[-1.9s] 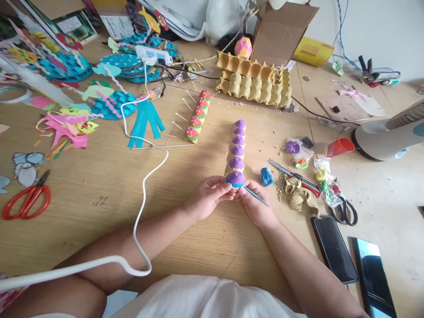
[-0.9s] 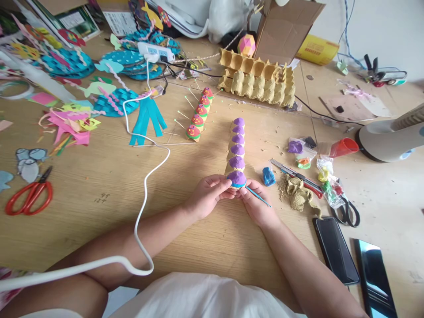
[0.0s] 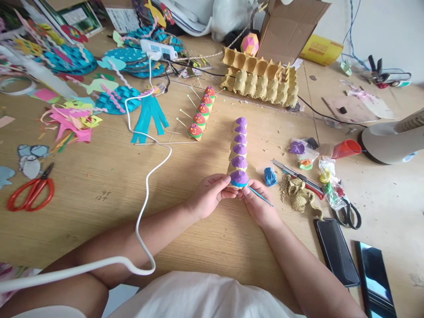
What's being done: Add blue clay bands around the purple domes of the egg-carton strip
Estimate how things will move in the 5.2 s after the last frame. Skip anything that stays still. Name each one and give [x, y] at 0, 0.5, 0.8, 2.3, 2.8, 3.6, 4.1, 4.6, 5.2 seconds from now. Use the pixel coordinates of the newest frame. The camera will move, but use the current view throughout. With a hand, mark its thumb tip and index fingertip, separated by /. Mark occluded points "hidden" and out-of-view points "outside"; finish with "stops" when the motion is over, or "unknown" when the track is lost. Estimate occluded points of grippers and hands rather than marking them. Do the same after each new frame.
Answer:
thin blue sculpting tool: [260, 195] [259, 196] [258, 197] [265, 197] [268, 198] [268, 198] [268, 198] [267, 197] [262, 196]
left hand: [231, 176]/[235, 184] [229, 176]/[232, 186] [229, 175]/[233, 186] [235, 185]/[233, 188] [236, 187]/[233, 188] stops

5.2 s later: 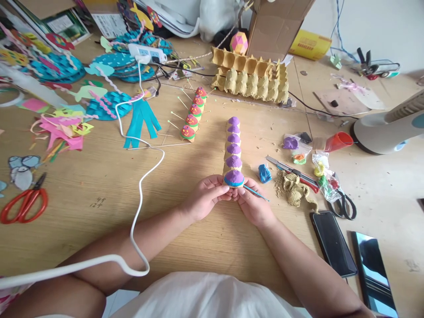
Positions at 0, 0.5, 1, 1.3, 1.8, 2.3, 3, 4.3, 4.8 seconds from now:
left hand: [231, 186]/[232, 186] [231, 186]/[231, 190] [232, 186]/[233, 191] [231, 186]/[233, 191] [230, 184]/[231, 189] [230, 184]/[231, 188] [229, 183]/[231, 187] [226, 180]/[227, 189] [222, 174]/[228, 183]
right hand: [239, 188]/[237, 187] [235, 189]/[235, 186] [235, 191]/[238, 190] [235, 189]/[239, 189] [237, 188]/[238, 189] [238, 188]/[239, 189] [240, 186]/[239, 190] [244, 180]/[238, 191] [244, 180]/[239, 189]

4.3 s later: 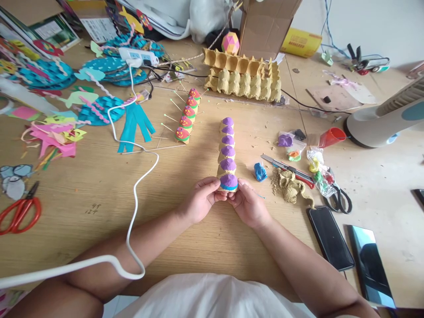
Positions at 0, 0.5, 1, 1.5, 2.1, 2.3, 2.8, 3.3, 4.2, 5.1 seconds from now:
right hand: [239, 179]/[234, 191] [239, 179]/[235, 189] [236, 181]/[234, 188] [235, 183]/[233, 189] [237, 182]/[237, 187] [238, 181]/[236, 188] [231, 187]/[230, 187] [232, 186]/[230, 188] [234, 184]/[232, 188] [235, 183]/[234, 186]

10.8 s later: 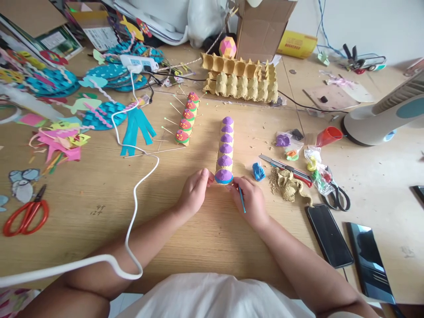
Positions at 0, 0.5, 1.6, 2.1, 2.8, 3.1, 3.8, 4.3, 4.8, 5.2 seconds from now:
thin blue sculpting tool: [242, 199] [238, 200] hidden [254, 210] [253, 219] [260, 213] [258, 231] [252, 216] [256, 218] [261, 218]
blue clay in clear plastic bag: [258, 171] [258, 171] [258, 171] [241, 193] [240, 201] [239, 197] [237, 197] [240, 208] [243, 206] [246, 207]
left hand: [205, 168]/[214, 181] [215, 188]/[222, 169] [216, 183]/[219, 171] [223, 190]/[229, 188] [228, 198]/[228, 201] [232, 203]/[229, 204] [230, 204]/[229, 208] [226, 200]/[224, 202] [230, 203]/[235, 198] [233, 206]/[238, 200]
right hand: [229, 185]/[230, 188] [234, 190]/[235, 186] [255, 173]/[259, 166] [239, 198]/[236, 187] [235, 205]/[236, 194] [238, 211]/[246, 190] [240, 211]/[239, 214] [231, 218]/[240, 194] [234, 214]/[235, 201] [242, 218]/[245, 202]

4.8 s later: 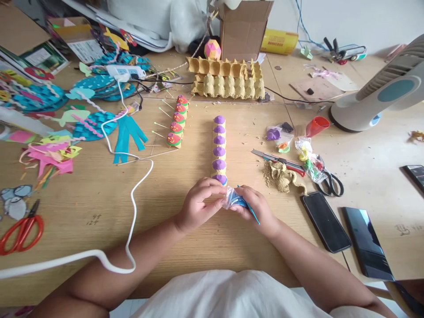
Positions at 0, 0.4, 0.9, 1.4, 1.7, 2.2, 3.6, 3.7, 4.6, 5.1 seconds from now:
thin blue sculpting tool: [251, 210] [255, 209] [255, 215] [250, 212] [252, 205] [255, 205] [257, 202] [256, 203] [256, 204] [253, 207]
blue clay in clear plastic bag: [236, 200] [239, 200] [238, 203] [237, 208] [235, 205] [236, 203] [240, 191] [239, 192] [237, 194] [235, 198]
left hand: [224, 198]/[228, 193] [228, 201]/[231, 195] [234, 209]/[234, 198] [232, 210]/[230, 205] [229, 206]/[229, 204] [232, 208]/[232, 201] [231, 214]/[236, 189] [232, 217]/[238, 191] [234, 211]/[225, 204] [235, 210]/[224, 211]
right hand: [229, 208]/[229, 196] [236, 211]/[239, 196] [237, 210]/[237, 203] [228, 215]/[239, 205] [237, 205]/[236, 199] [233, 205]/[236, 199] [240, 194]/[237, 187] [238, 195]/[235, 188] [237, 196]/[234, 199] [234, 198]/[231, 201]

